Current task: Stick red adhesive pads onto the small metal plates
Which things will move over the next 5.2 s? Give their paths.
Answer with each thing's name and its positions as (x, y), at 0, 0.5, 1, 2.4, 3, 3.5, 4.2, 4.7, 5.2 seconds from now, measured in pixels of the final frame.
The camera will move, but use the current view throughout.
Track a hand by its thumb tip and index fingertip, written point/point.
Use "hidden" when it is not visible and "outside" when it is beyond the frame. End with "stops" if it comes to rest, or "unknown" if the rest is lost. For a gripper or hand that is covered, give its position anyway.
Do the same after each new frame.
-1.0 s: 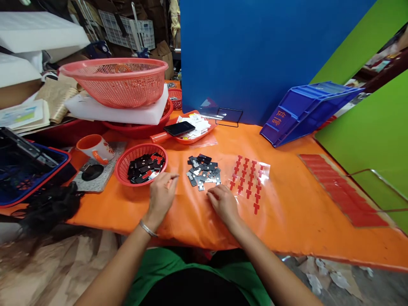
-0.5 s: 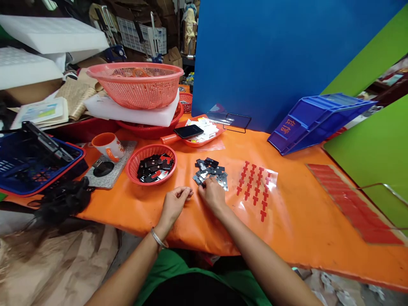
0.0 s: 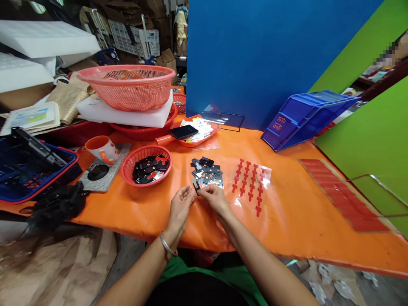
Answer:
small black metal plate: (196, 186) (226, 211) hidden (238, 183) (237, 183) (236, 212) (234, 214) stops
red adhesive pad: (242, 190) (242, 190) (242, 190) hidden (255, 189) (242, 210) (237, 215) stops
left hand: (195, 189)/(192, 186) (225, 212)/(229, 212) (230, 213)/(230, 216) (238, 186)/(238, 186) (238, 186)/(238, 186) (238, 218)/(237, 212) (237, 220)/(236, 215) (233, 220)/(236, 215) (234, 218)/(235, 215)
right hand: (198, 190)/(202, 193) (237, 212)/(232, 204) (242, 219)/(234, 208) (247, 190)/(244, 191) (256, 188)/(256, 190) (242, 209)/(246, 211) (237, 215)/(240, 215) stops

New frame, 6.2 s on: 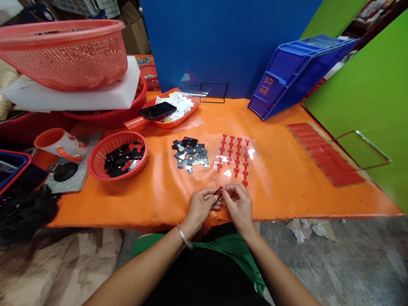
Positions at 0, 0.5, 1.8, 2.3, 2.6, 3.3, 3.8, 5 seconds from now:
small black metal plate: (189, 169) (189, 169) (189, 169) (190, 169) (188, 168) (191, 185) (201, 185) (221, 150)
red adhesive pad: (219, 167) (219, 167) (219, 167) (219, 167) (219, 167) (219, 167) hidden (225, 161)
right hand: (224, 189)/(224, 192) (224, 188)/(224, 192) (207, 178)/(207, 183) (189, 171)/(191, 172) (194, 172)/(191, 174) (196, 180)/(195, 185) (224, 167)/(221, 168) (224, 168)/(222, 169)

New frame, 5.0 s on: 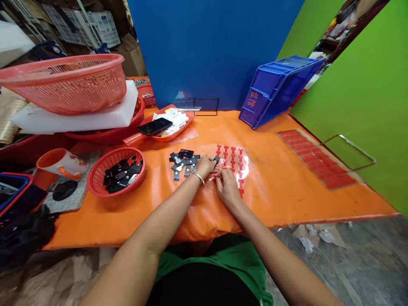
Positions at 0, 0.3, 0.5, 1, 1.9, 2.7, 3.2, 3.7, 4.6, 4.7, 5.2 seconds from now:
small black metal plate: (216, 160) (216, 161) (218, 162) (210, 198) stops
red adhesive pad: (220, 171) (227, 177) (229, 180) (215, 198) (214, 200) (213, 200) (213, 200) (211, 200) (212, 198) (212, 198) (187, 185)
left hand: (219, 162)/(217, 161) (219, 162)/(218, 161) (220, 166)/(219, 164) (213, 204)/(213, 198) (211, 203)/(212, 198) (211, 204)/(212, 199) (211, 205)/(212, 199) (212, 200)/(212, 198) stops
right hand: (219, 178)/(218, 179) (228, 178)/(229, 180) (227, 181)/(232, 182) (214, 199)/(218, 199) (213, 200)/(216, 199) (212, 201)/(215, 200) (213, 201)/(215, 200) (213, 203)/(212, 201) (214, 194)/(216, 199) (214, 194)/(216, 198) (211, 194)/(214, 195)

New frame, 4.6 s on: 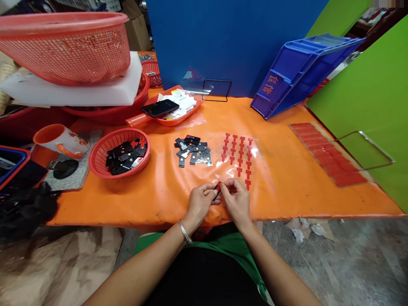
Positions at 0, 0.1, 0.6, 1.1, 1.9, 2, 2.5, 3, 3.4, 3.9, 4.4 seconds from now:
small black metal plate: (218, 190) (218, 189) (216, 188) (166, 157) hidden hidden hidden hidden hidden hidden hidden
red adhesive pad: (219, 187) (219, 187) (195, 172) (167, 155) hidden hidden hidden hidden hidden hidden hidden
small black metal plate: hidden hidden hidden hidden hidden hidden hidden hidden (183, 149) (178, 146) (190, 193)
left hand: (221, 189)/(220, 188) (220, 189)/(221, 188) (220, 188)/(220, 187) (164, 161)/(166, 155) (181, 194)/(186, 193) (180, 194)/(185, 194) (181, 196)/(187, 195) (181, 197)/(188, 196) (182, 197)/(188, 196) (180, 197)/(186, 191) (186, 193)/(189, 192)
right hand: (222, 183)/(223, 187) (222, 183)/(224, 187) (220, 182)/(222, 184) (217, 173)/(215, 179) (193, 141)/(193, 141) (194, 141)/(193, 142) (192, 141)/(194, 142) (194, 143)/(191, 144) (186, 148)/(185, 151) (183, 149)/(183, 149) (196, 191)/(192, 193)

